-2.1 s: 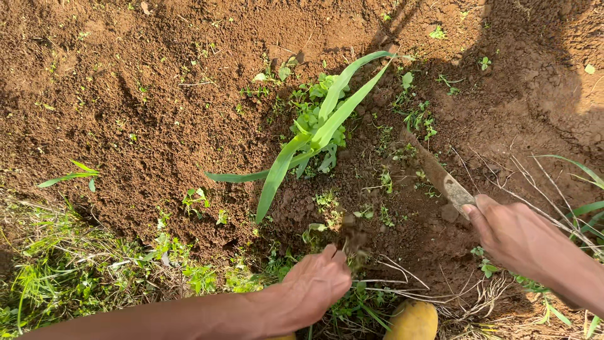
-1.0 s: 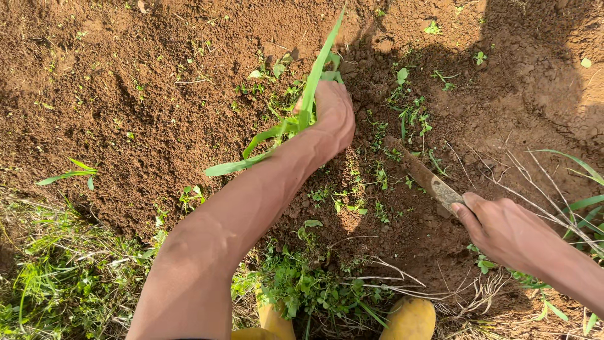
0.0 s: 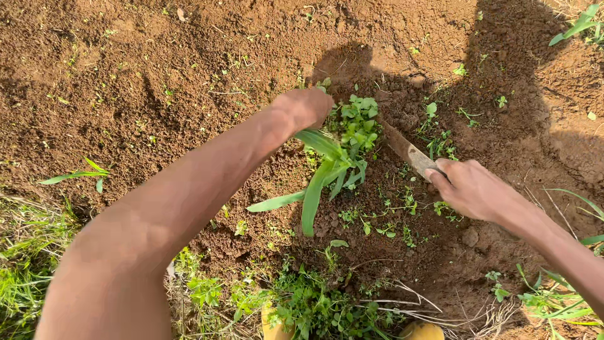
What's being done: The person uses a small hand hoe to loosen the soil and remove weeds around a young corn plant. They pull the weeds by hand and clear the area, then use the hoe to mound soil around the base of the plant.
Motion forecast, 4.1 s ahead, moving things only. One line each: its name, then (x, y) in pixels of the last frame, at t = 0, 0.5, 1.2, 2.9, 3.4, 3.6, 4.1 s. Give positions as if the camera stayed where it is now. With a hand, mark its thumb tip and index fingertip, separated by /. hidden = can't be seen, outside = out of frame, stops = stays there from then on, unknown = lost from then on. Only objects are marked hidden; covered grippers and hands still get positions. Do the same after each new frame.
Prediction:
machete-like hand hoe with wooden handle: (423, 163) (446, 166) (458, 174) (482, 133) (441, 167) (451, 166) (443, 166)
left hand: (301, 120)/(311, 129) (135, 196)/(139, 159) (225, 283)/(225, 266) (146, 282)/(127, 270) (334, 156)/(342, 114) (342, 123)/(360, 110) (331, 133)/(343, 126)
right hand: (431, 175)/(443, 194) (451, 178)/(467, 185) (461, 188)/(473, 192) (478, 157)/(488, 151) (450, 184)/(454, 188) (457, 180)/(464, 180) (454, 181)/(462, 184)

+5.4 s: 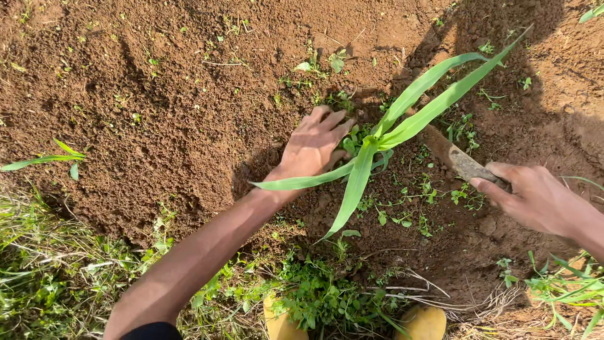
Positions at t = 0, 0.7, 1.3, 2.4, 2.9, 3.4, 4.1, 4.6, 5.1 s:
machete-like hand hoe with wooden handle: (467, 166) (469, 169) (409, 86) (382, 110) (439, 115) (486, 207) (401, 224) (383, 225) (488, 234)
clump of leafy green weeds: (354, 141) (244, 179) hidden hidden hidden hidden hidden hidden hidden
small weed with pale broad leaves: (321, 63) (321, 63) (321, 63) (320, 124) hidden hidden hidden hidden hidden
left hand: (314, 125)/(334, 112) (256, 196)/(267, 177) (342, 85)/(330, 51) (309, 124)/(315, 118) (268, 215)/(270, 206) (316, 139)/(332, 126) (326, 209)/(328, 197) (272, 191)/(280, 189) (311, 125)/(315, 124)
right hand: (477, 186)/(482, 171) (481, 186)/(480, 185) (422, 98)/(425, 114) (386, 118)/(399, 122) (455, 120)/(464, 126) (490, 230)/(495, 240) (405, 241)/(411, 256) (389, 243)/(393, 249) (491, 252)/(498, 266)

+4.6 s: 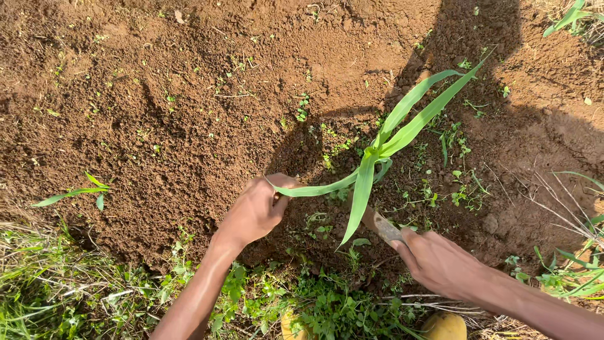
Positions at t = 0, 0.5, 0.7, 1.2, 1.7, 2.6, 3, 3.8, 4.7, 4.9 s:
machete-like hand hoe with wooden handle: (389, 231) (489, 233) (480, 196) (472, 183) (455, 167) (453, 215) (418, 270) (485, 233) (474, 207) (444, 216)
left hand: (283, 205)/(290, 202) (313, 144)/(318, 143) (308, 155)/(313, 159) (401, 112)/(407, 114) (454, 124)/(452, 122) (340, 125)/(359, 113) (323, 151)/(334, 150) (365, 228)/(370, 226) (325, 214)/(343, 206) (334, 218)/(338, 200)
right hand: (396, 247)/(401, 253) (493, 249)/(503, 262) (484, 211)/(490, 235) (466, 192)/(461, 216) (450, 183)/(440, 199) (448, 226)/(443, 249) (411, 284)/(408, 305) (487, 247)/(486, 267) (480, 221)/(487, 241) (451, 232)/(467, 247)

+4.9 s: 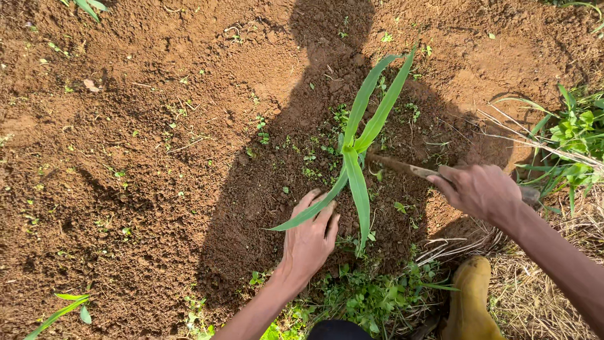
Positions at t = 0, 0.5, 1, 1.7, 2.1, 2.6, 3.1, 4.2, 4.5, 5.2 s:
machete-like hand hoe with wooden handle: (425, 173) (457, 166) (390, 125) (457, 262) (367, 239) (354, 226) (330, 183) (312, 200) (357, 241) (443, 229)
left hand: (337, 218)/(333, 200) (309, 197)/(310, 183) (249, 159)/(245, 149) (275, 140)/(263, 129) (310, 146)/(305, 145) (284, 169)/(287, 168) (286, 185)/(286, 172) (261, 157)/(262, 146) (298, 169)/(302, 154) (325, 178)/(323, 179)
right hand: (437, 184)/(454, 190) (468, 177)/(479, 188) (393, 131)/(399, 126) (470, 274)/(463, 283) (377, 256)/(380, 272) (359, 243)/(363, 260) (335, 204)/(332, 214) (331, 221)/(335, 226) (370, 252)/(381, 257) (452, 243)/(458, 254)

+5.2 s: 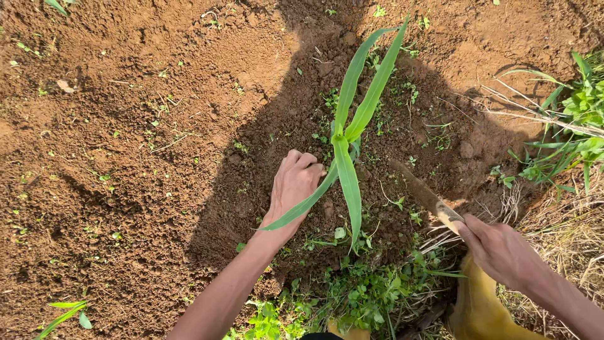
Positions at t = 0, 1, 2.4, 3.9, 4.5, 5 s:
machete-like hand hoe with wooden handle: (449, 217) (425, 155) (394, 119) (453, 117) (463, 114) (446, 119)
left hand: (322, 171)/(319, 172) (364, 249)/(369, 236) (403, 265)/(416, 254) (456, 233)/(461, 220) (442, 211)/(399, 170) (370, 214)/(360, 186)
right hand: (460, 232)/(466, 243) (441, 164)/(449, 182) (413, 129)/(418, 148) (463, 133)/(486, 138) (467, 128)/(473, 145) (454, 134)/(462, 150)

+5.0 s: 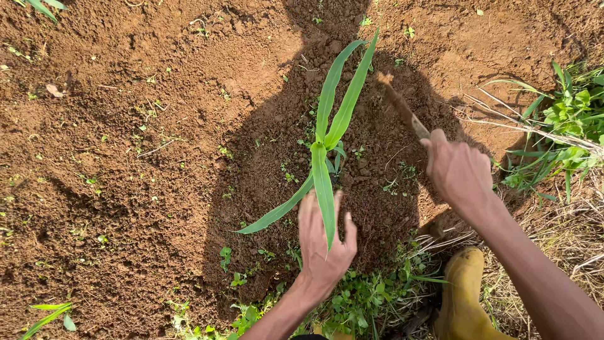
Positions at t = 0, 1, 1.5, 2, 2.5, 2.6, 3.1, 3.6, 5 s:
machete-like hand hoe with wooden handle: (420, 129) (338, 34) (365, 82) (302, 19) (293, 67) (297, 79) (282, 86) (235, 119) (390, 166)
left hand: (345, 221)/(336, 194) (233, 150)/(222, 129) (306, 99)/(303, 95) (253, 62)/(230, 34) (238, 88)/(244, 85) (248, 102)/(252, 102) (246, 138)/(245, 135) (201, 169)/(205, 167) (316, 198)/(302, 167)
right hand: (427, 145)/(436, 160) (337, 41)/(370, 50) (362, 93)/(382, 83) (299, 30)/(337, 23) (294, 76)/(314, 60) (297, 86)/(319, 71) (281, 93)/(294, 73) (235, 125)/(248, 102) (391, 185)/(400, 188)

